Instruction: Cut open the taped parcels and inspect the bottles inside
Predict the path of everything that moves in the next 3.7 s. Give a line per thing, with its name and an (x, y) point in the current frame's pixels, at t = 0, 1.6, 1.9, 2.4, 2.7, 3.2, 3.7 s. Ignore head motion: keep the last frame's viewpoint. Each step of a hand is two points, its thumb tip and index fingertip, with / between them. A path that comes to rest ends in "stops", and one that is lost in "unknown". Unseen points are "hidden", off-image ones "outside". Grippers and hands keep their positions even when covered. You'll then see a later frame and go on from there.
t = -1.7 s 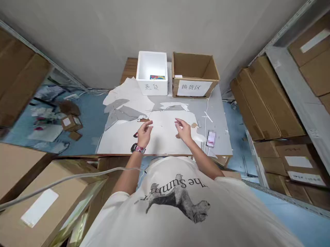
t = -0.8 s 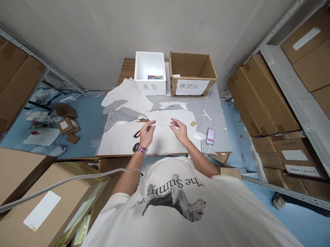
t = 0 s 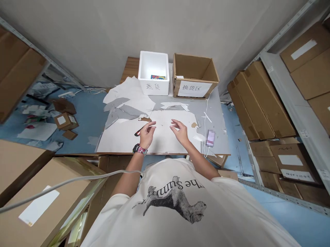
taped cardboard parcel with white labels: (51, 202) (65, 199) (89, 169) (114, 103) (139, 106) (142, 101) (142, 101)
plain taped cardboard parcel: (21, 167) (21, 167) (21, 167) (21, 167) (21, 167) (21, 167) (13, 176)
left hand: (155, 127)/(156, 123) (37, 232)/(37, 227) (69, 197)/(53, 197) (89, 128)/(88, 124) unknown
right hand: (170, 126)/(171, 120) (77, 181)/(77, 163) (100, 152)/(99, 138) (135, 87)/(133, 89) (149, 95)/(149, 97) (64, 131)/(66, 126) (13, 156)/(26, 148)

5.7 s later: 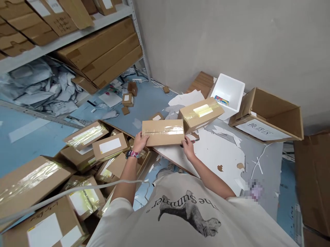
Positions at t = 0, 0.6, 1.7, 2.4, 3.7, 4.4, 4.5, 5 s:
taped cardboard parcel with white labels: (202, 114) (202, 114) (222, 125) (219, 155) (231, 157) (227, 156) (227, 156) (224, 154)
red and black utility knife: (188, 143) (188, 143) (188, 143) hidden (207, 133) (234, 152) (235, 154) (264, 167)
left hand: (148, 135)/(146, 132) (149, 135)/(140, 127) (210, 115)/(205, 105) (197, 141)/(197, 139) (203, 140)/(204, 135) (163, 140)/(168, 121) (164, 140)/(169, 121) (179, 138)/(169, 124)
right hand: (182, 139)/(181, 135) (197, 134)/(195, 135) (249, 141)/(251, 136) (243, 172)/(243, 171) (220, 147)/(220, 140) (228, 149)/(227, 148) (230, 150)/(228, 149) (253, 163)/(252, 163)

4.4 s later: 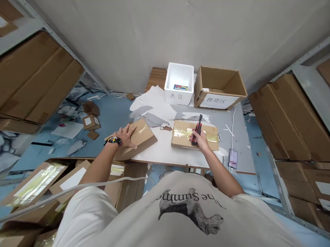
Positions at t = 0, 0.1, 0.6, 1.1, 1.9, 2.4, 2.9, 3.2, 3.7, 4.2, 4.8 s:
taped cardboard parcel with white labels: (195, 136) (195, 136) (195, 135) (194, 135) (189, 139) (189, 138) (189, 138) (189, 139) (188, 138) (189, 142) (187, 139)
red and black utility knife: (197, 130) (199, 131) (225, 131) (216, 131) (202, 132) (177, 134) (175, 132) (177, 133) (181, 133) (215, 135) (210, 144)
left hand: (136, 148)/(135, 127) (137, 147)/(136, 127) (150, 140)/(135, 130) (180, 135)/(172, 123) (173, 138)/(167, 126) (173, 139)/(169, 127) (173, 139)/(168, 128) (172, 138)/(168, 129) (171, 139)/(167, 129) (173, 141)/(168, 130) (172, 144)/(170, 136)
right hand: (192, 130)/(194, 130) (194, 130)/(195, 130) (218, 132)/(219, 133) unknown

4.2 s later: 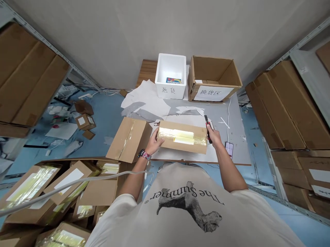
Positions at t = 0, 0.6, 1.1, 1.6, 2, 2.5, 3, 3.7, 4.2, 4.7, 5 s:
taped cardboard parcel with white labels: (183, 137) (181, 134) (184, 137) (186, 135) (189, 132) (174, 132) (183, 131) (184, 133) stops
red and black utility knife: (208, 129) (204, 139) (212, 147) (207, 154) (207, 153) (205, 137) (188, 123) (170, 128) (177, 130) (215, 135) (216, 137)
left hand: (165, 138)/(160, 126) (166, 140)/(164, 133) (164, 152)/(161, 147) (162, 138)/(164, 137) (165, 135)/(168, 134) (155, 140)/(157, 137) (164, 136)/(158, 125) (166, 138)/(161, 129) (165, 137)/(161, 130) (164, 136)/(161, 131) (164, 136)/(162, 132)
right hand: (207, 124)/(206, 131) (200, 142)/(203, 143) (207, 145)/(206, 149) (204, 144)/(207, 147) (205, 141)/(208, 146) (201, 138)/(199, 139) (193, 127)/(190, 123) (177, 129)/(172, 129) (183, 130)/(179, 130) (223, 137)/(216, 136) (228, 140)/(219, 138)

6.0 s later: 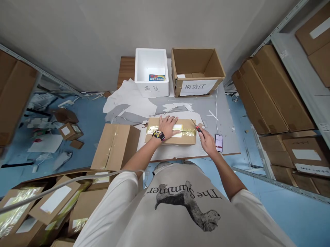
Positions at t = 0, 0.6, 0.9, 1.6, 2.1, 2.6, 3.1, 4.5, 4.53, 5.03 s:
red and black utility knife: (198, 128) (206, 141) (204, 139) (201, 136) (202, 134) (206, 129) (196, 121) (205, 135) (205, 135) (207, 138)
left hand: (179, 130)/(178, 118) (183, 132)/(186, 120) (183, 131)/(185, 120) (183, 129)/(183, 120) (182, 129)/(183, 120) (183, 128)/(183, 120) (187, 134)/(186, 126) (189, 145)/(190, 131) (189, 145)/(190, 131) (189, 143)/(191, 128)
right hand: (201, 133)/(198, 127) (209, 145)/(207, 137) (207, 143)/(204, 136) (204, 141)/(201, 133) (205, 138)/(201, 131) (212, 133)/(208, 126) (194, 126)/(195, 118) (208, 137)/(204, 135) (207, 136)/(203, 135) (208, 139)/(204, 139)

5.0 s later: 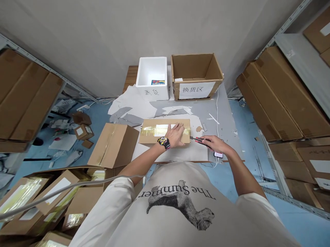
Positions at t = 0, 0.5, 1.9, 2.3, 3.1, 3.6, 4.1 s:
taped cardboard parcel with white labels: (165, 132) (165, 132) (181, 135) stops
red and black utility knife: (201, 141) (195, 125) (147, 138) (147, 142) (146, 142) (135, 142) (135, 142)
left hand: (183, 145)/(186, 130) (182, 136)/(180, 124) (145, 140)/(150, 140) (145, 143)/(150, 143) (144, 143)/(148, 145) (131, 141)/(139, 140) (135, 144)/(139, 139)
right hand: (202, 142)/(198, 141) (192, 132)/(194, 122) (160, 149)/(163, 137) (164, 146)/(163, 134) (162, 140)/(163, 135) (166, 132)/(167, 130) (164, 136)/(163, 127)

